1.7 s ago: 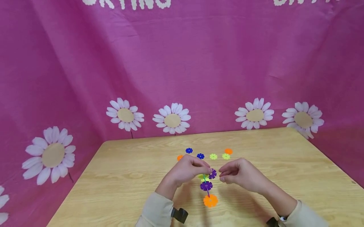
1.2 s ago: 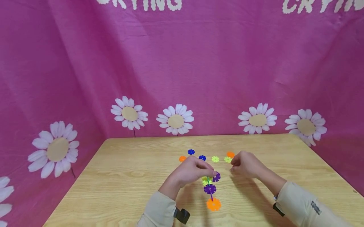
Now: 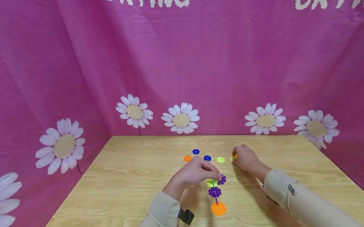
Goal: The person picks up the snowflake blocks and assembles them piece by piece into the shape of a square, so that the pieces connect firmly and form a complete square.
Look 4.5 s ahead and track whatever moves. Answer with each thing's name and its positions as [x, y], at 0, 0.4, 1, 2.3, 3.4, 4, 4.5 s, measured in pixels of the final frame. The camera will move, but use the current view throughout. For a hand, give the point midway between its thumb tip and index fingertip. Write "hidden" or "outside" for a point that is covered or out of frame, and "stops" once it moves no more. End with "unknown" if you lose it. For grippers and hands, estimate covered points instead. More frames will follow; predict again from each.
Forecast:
multicolored snowflake block chain: [214, 187] [214, 186] [214, 185] [211, 185] [210, 184] [209, 183] [211, 180]
purple snowflake block: [222, 180] [222, 179] [221, 178] [219, 177] [219, 176] [218, 175] [219, 170]
yellow-green snowflake block: [233, 159] [233, 160] [229, 166] [229, 175] [228, 176] [226, 176] [228, 170]
left hand: [222, 174] [222, 173] [222, 172] [220, 172] [221, 170] [220, 169] [220, 165]
right hand: [233, 158] [234, 157] [231, 163] [230, 170] [230, 172] [228, 171] [230, 166]

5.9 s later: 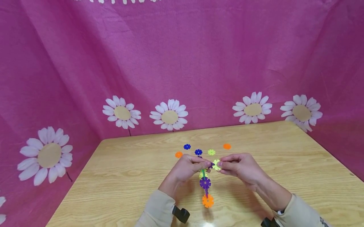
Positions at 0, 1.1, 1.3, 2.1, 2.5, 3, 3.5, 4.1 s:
multicolored snowflake block chain: [204, 178] [205, 182] [204, 183] [200, 187] stops
purple snowflake block: [211, 165] [209, 171] [208, 172] [204, 174] stops
yellow-green snowflake block: [217, 165] [216, 169] [215, 170] [211, 173] stops
right hand: [219, 160] [218, 163] [217, 164] [214, 165] [225, 158] [227, 145] [225, 144] [225, 144]

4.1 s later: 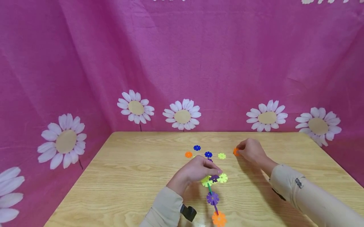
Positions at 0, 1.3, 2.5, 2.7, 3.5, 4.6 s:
multicolored snowflake block chain: [210, 190] [208, 188] [207, 186] [206, 185] stops
purple snowflake block: [214, 178] [213, 177] [212, 175] [211, 174] [212, 172] [212, 171]
yellow-green snowflake block: [223, 178] [221, 177] [220, 175] [220, 174] [221, 172] [220, 171]
orange snowflake block: [236, 152] [231, 167] [228, 171] stops
left hand: [222, 170] [221, 168] [220, 166] [220, 166] [221, 164] [222, 162]
right hand: [236, 148] [232, 162] [230, 169] stops

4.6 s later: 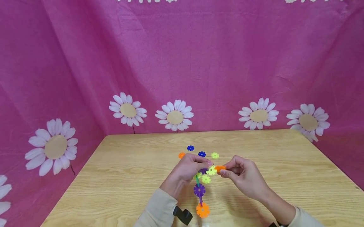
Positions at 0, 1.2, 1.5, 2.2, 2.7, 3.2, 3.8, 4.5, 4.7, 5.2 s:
purple snowflake block: [204, 171] [204, 172] [205, 170] hidden hidden hidden [206, 172] [200, 179] [198, 178] [196, 176]
yellow-green snowflake block: [212, 170] [212, 170] [213, 169] [214, 166] [216, 168] [216, 169] [216, 168] [209, 175] [205, 174] [203, 172]
orange snowflake block: [220, 169] [221, 168] [221, 166] [222, 164] [222, 166] [222, 167] [220, 165] [216, 171] [213, 171] [210, 170]
right hand: [223, 168] [223, 166] [224, 164] [225, 162] [226, 165] [225, 167] [223, 163] [218, 170] [217, 169] [211, 177]

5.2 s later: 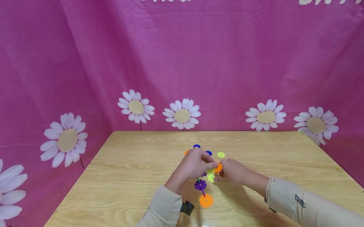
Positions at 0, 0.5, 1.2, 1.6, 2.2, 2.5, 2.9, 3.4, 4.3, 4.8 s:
multicolored snowflake block chain: [200, 180] [196, 179] [197, 179] [197, 180] [202, 181] [202, 182] [200, 181] [200, 181] [207, 190] [209, 192]
purple snowflake block: [204, 175] [203, 173] [202, 172] [202, 172] [206, 174] [208, 174] hidden hidden [210, 180] [210, 182]
yellow-green snowflake block: [211, 171] [210, 170] [208, 168] [208, 168] [212, 170] [214, 171] hidden hidden [217, 177] [217, 179]
yellow-green snowflake block: [211, 178] [211, 176] [219, 172] [224, 168] [229, 164] [229, 165] [229, 167] [227, 167] [228, 170] [229, 172]
left hand: [217, 164] [216, 162] [215, 160] [215, 161] [220, 163] [221, 163] [222, 163] [223, 162] [223, 163] [223, 168]
right hand: [218, 176] [213, 175] [221, 170] [226, 164] [231, 160] [232, 160] [231, 163] [230, 162] [229, 164] [229, 165]

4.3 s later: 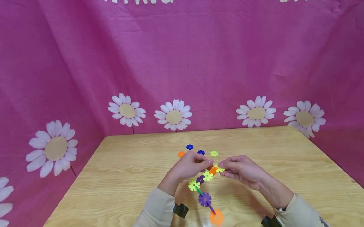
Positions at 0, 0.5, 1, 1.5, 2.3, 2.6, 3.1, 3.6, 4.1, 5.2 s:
multicolored snowflake block chain: [198, 189] [200, 192] [201, 192] [199, 191] [192, 186] [192, 186] [193, 186] [192, 185] [194, 185] [200, 187]
purple snowflake block: [201, 180] [202, 182] [201, 182] [198, 180] [191, 176] [192, 176] [192, 176] [191, 175] [192, 175] [196, 178]
yellow-green snowflake block: [208, 176] [208, 178] [207, 178] [202, 175] [196, 171] [196, 170] [197, 171] [196, 169] [196, 169] [199, 171]
orange snowflake block: [214, 170] [214, 172] [212, 171] [207, 168] [201, 164] stops
yellow-green snowflake block: [220, 168] [220, 170] [218, 169] [212, 164] [206, 161] stops
purple snowflake block: hidden [202, 157] hidden hidden hidden hidden [205, 167] [205, 166] [210, 167] [212, 161]
left hand: [214, 162] [214, 167] [214, 165] [210, 161] [204, 157] stops
right hand: [220, 163] [219, 164] [220, 163] [220, 165] [207, 168] [204, 167] [203, 164] [206, 163] [211, 164] [214, 159]

